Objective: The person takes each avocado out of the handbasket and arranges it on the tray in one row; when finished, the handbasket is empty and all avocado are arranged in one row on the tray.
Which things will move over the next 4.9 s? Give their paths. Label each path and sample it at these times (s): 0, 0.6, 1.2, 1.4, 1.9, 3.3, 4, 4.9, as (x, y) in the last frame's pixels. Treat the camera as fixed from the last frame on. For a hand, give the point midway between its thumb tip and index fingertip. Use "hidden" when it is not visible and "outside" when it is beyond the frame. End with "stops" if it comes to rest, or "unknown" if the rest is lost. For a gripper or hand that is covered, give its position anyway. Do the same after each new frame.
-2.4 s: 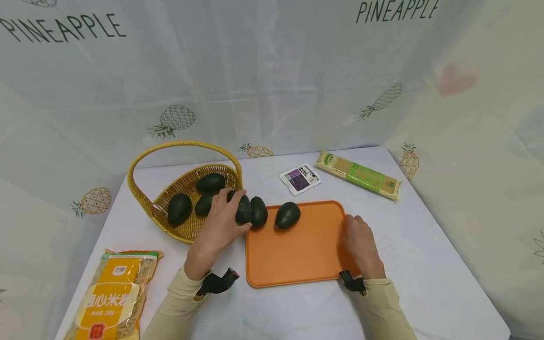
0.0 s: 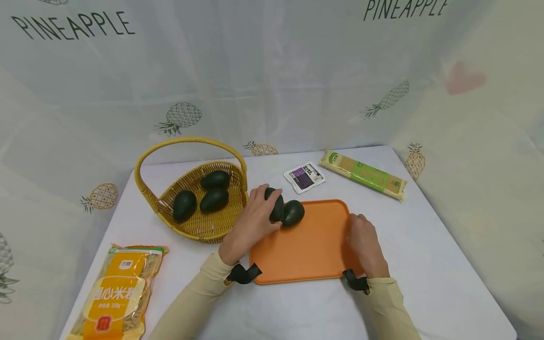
dark green avocado: (274, 205) (282, 205) (287, 205) (288, 205) (292, 204) (307, 207) (314, 210) (317, 210)
left hand: (283, 209) (290, 208) (294, 209) (295, 209) (300, 209) (314, 213) (321, 216) (324, 215)

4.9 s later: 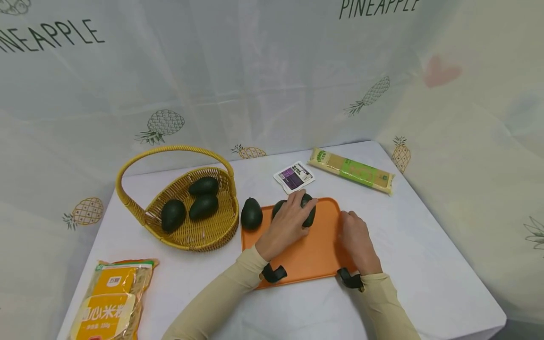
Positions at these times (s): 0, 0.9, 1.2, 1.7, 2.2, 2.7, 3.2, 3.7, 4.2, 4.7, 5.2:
left hand: (315, 215) (313, 214) (314, 216) (313, 217) (317, 221) (318, 214) (280, 211) (225, 199) (194, 207) (183, 215) (184, 216)

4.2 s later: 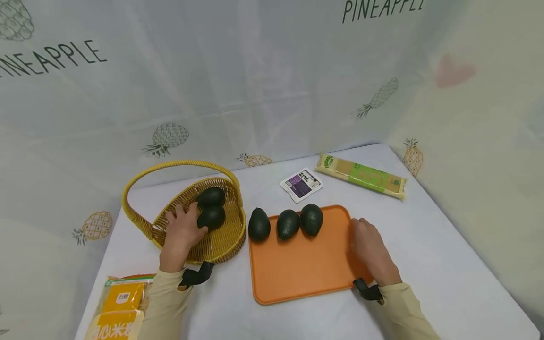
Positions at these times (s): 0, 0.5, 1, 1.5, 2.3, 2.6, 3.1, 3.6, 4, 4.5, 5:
dark green avocado: (182, 226) (185, 224) (189, 226) (190, 226) (195, 228) (201, 230) (210, 231) (220, 233) (227, 235) (235, 237) (246, 243)
left hand: (199, 218) (190, 226) (190, 228) (189, 227) (196, 231) (202, 232) (211, 232) (223, 235) (230, 238) (239, 240) (249, 246)

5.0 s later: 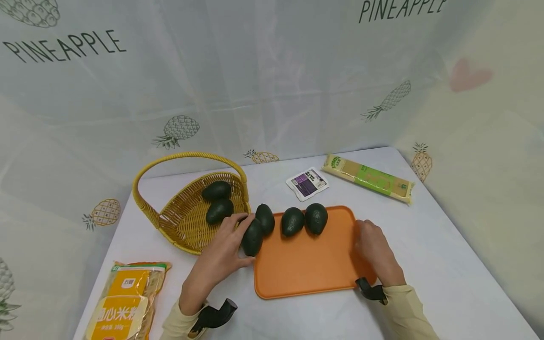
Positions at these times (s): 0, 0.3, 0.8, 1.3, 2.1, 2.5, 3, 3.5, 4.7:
dark green avocado: (252, 237) (252, 238) (259, 242) (263, 246) (267, 250) (267, 251) (268, 253) stops
left hand: (254, 240) (256, 242) (262, 246) (267, 251) (272, 253) (272, 255) (273, 258) (273, 260) (248, 242)

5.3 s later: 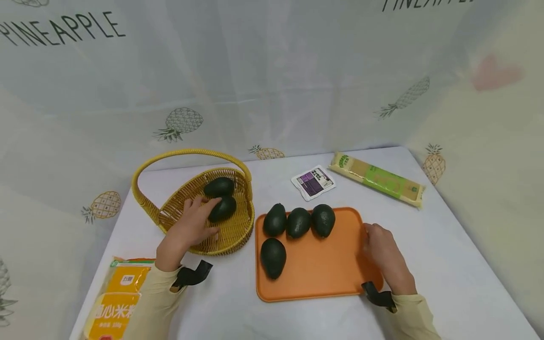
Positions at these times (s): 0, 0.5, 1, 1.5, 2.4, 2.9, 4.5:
dark green avocado: (222, 210) (221, 212) (225, 220) (225, 223) (224, 226) (226, 223) (303, 253)
left hand: (220, 218) (225, 216) (230, 223) (230, 224) (231, 230) (233, 225) (315, 264)

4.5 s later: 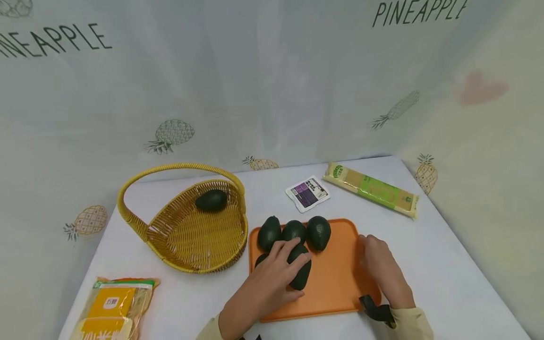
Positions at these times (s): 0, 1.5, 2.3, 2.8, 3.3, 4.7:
dark green avocado: (212, 200) (212, 200) (215, 199) (215, 198) (213, 209) (219, 217)
left hand: (311, 279) (273, 266) (221, 197) (221, 201) (220, 212) (226, 217)

